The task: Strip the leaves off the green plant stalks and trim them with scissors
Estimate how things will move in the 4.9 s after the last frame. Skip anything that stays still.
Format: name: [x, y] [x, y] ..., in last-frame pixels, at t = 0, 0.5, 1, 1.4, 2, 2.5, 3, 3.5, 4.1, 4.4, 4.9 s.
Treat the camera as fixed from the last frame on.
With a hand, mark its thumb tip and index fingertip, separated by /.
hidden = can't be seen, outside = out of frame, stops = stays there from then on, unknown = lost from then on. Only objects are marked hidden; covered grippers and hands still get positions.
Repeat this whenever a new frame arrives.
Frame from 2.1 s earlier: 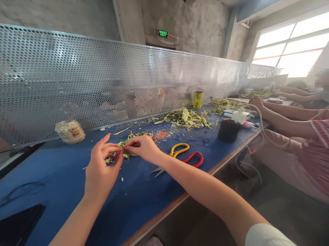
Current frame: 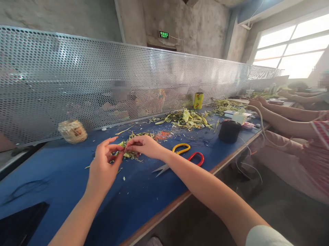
green leafy plant stalk: [124, 147] [126, 148] [130, 149] [129, 148] [125, 147] [126, 147] [125, 147] [127, 149] [128, 152] [125, 151] [124, 148]
left hand: [124, 151]/[116, 138] [125, 152]/[114, 136] [128, 152]/[121, 140] [133, 151]/[124, 142] [124, 148]/[117, 141] [126, 150]/[121, 147] [123, 148]/[117, 145] [128, 151]/[122, 145] [132, 154]/[127, 141] [123, 150]/[118, 140] [123, 149]/[110, 140]
right hand: [128, 148]/[126, 150] [127, 149]/[128, 150] [132, 145]/[135, 147] [135, 146]/[138, 146] [128, 144]/[132, 145] [129, 148]/[132, 149] [128, 141]/[133, 143] [128, 143]/[129, 144] [125, 149]/[126, 150] [124, 150]/[120, 143] [126, 148]/[127, 150]

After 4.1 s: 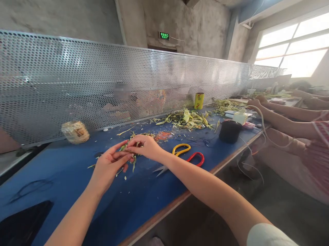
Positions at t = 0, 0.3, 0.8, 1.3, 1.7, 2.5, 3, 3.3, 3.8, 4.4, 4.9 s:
green leafy plant stalk: [129, 152] [126, 151] [126, 148] [125, 148] [127, 148] [125, 149] [137, 146] [134, 149] [128, 154] stops
left hand: [133, 154]/[128, 142] [124, 150]/[119, 141] [124, 149]/[111, 140] [123, 149]/[108, 143] [124, 150]/[104, 135] [126, 151]/[106, 135] [125, 159]/[138, 147] [125, 160]/[131, 144] [124, 158]/[126, 144] [124, 159]/[129, 146] [124, 160]/[126, 144]
right hand: [126, 149]/[127, 151] [125, 150]/[121, 144] [127, 148]/[128, 151] [133, 141]/[131, 145] [130, 145]/[126, 144] [130, 147]/[126, 145] [134, 152]/[135, 153] [137, 148]/[141, 150] [181, 163]/[174, 156] [190, 161]/[185, 158] [180, 164]/[180, 149]

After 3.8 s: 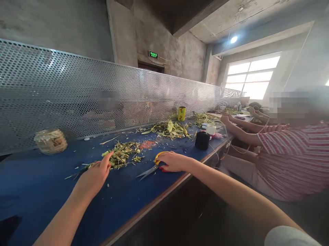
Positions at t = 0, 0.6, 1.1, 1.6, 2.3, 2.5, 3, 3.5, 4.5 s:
scissors with red and yellow handles: [157, 166] [160, 166] [161, 161] [138, 180] [132, 183] [131, 182] [130, 179] [131, 178] [131, 177]
left hand: [109, 166]/[112, 153] [109, 167]/[114, 155] [109, 167]/[112, 153] [109, 166]/[106, 150] [111, 166]/[109, 150] [111, 166]/[109, 150] [109, 165]/[106, 149] [109, 165]/[104, 150] [109, 163]/[98, 149]
right hand: [162, 168]/[156, 163] [170, 167]/[166, 164] [160, 168]/[161, 156] [137, 162]/[134, 193] [132, 166]/[126, 194] [131, 165]/[124, 192] [130, 164]/[126, 188] [130, 162]/[127, 186] [130, 161]/[127, 184]

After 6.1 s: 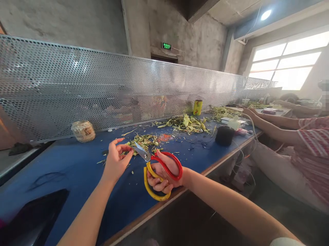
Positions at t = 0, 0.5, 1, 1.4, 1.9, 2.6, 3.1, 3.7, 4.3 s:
scissors with red and yellow handles: [157, 166] [159, 166] [164, 164] [165, 164] [165, 164] [164, 166] [162, 170] stops
left hand: [135, 150]/[124, 139] [128, 149]/[118, 136] [132, 154]/[130, 135] [131, 152]/[127, 133] [129, 155]/[136, 140] [130, 156]/[130, 139] [128, 151]/[119, 134] [132, 150]/[123, 131] [133, 152]/[126, 133]
right hand: [157, 150]/[152, 175] [160, 149]/[154, 172] [165, 149]/[159, 171] [166, 148]/[161, 169] [167, 148]/[162, 169] [164, 150]/[161, 172] [160, 153]/[157, 177] [159, 154]/[157, 177] [158, 154]/[156, 177]

